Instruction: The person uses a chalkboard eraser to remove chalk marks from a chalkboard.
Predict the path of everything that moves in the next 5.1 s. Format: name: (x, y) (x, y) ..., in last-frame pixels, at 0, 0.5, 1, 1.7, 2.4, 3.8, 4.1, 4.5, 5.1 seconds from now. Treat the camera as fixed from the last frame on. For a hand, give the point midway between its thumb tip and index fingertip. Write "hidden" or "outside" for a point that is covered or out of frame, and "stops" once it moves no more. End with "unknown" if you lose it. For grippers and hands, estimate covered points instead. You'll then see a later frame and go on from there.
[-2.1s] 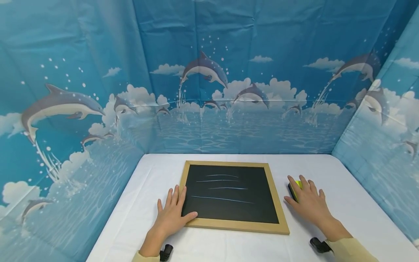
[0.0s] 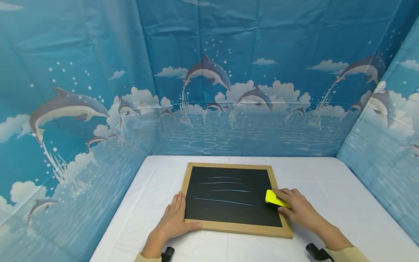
yellow and black chalkboard eraser: (278, 200) (272, 202) (252, 198) (221, 197) (198, 195) (230, 199) (245, 200) (264, 202) (271, 197)
right hand: (281, 199) (275, 202) (253, 199) (223, 197) (201, 196) (233, 200) (249, 202) (268, 204) (275, 199)

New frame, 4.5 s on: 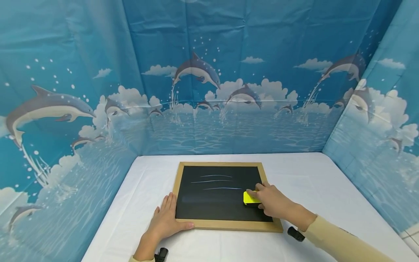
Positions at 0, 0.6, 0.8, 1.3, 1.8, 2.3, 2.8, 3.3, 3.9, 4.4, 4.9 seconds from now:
yellow and black chalkboard eraser: (255, 199) (262, 193) (261, 191) (261, 187) (259, 187) (247, 186) (230, 187) (211, 187) (203, 187) (218, 186) (256, 187)
right hand: (259, 201) (266, 195) (265, 191) (264, 187) (262, 187) (250, 186) (233, 187) (214, 188) (206, 189) (221, 188) (259, 190)

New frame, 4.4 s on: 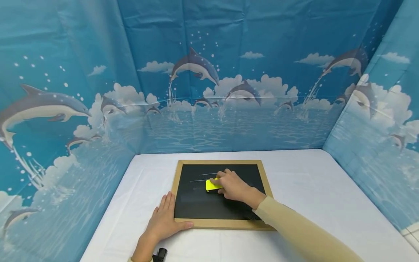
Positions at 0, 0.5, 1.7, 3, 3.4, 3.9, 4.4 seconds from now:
yellow and black chalkboard eraser: (217, 185) (256, 186) (252, 179) (221, 177) (206, 176) (194, 177) (197, 176)
right hand: (221, 187) (259, 188) (256, 179) (224, 178) (209, 179) (197, 179) (200, 179)

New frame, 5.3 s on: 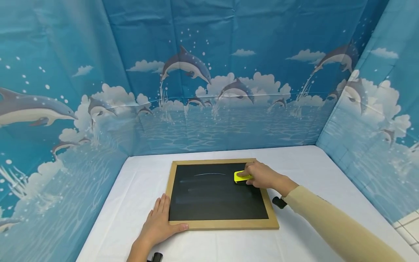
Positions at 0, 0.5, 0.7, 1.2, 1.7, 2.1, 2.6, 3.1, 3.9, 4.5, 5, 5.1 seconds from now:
yellow and black chalkboard eraser: (245, 177) (244, 175) (245, 172) (243, 172) (235, 170) (222, 171) (200, 173) (199, 172) (224, 170) (236, 170) (243, 168) (247, 169)
right hand: (249, 179) (248, 177) (249, 173) (246, 171) (239, 170) (225, 170) (204, 172) (203, 172) (228, 170) (241, 170) (247, 168) (251, 167)

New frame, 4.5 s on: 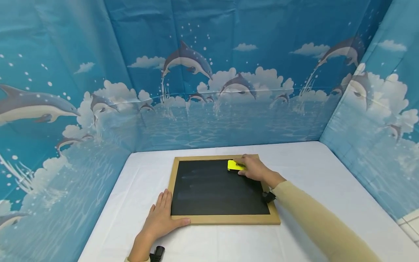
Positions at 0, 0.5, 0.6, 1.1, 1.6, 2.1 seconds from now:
yellow and black chalkboard eraser: (238, 167) (245, 165) (249, 165) (271, 168) (289, 177) (296, 181)
right hand: (242, 166) (249, 165) (253, 164) (276, 167) (296, 175) (303, 181)

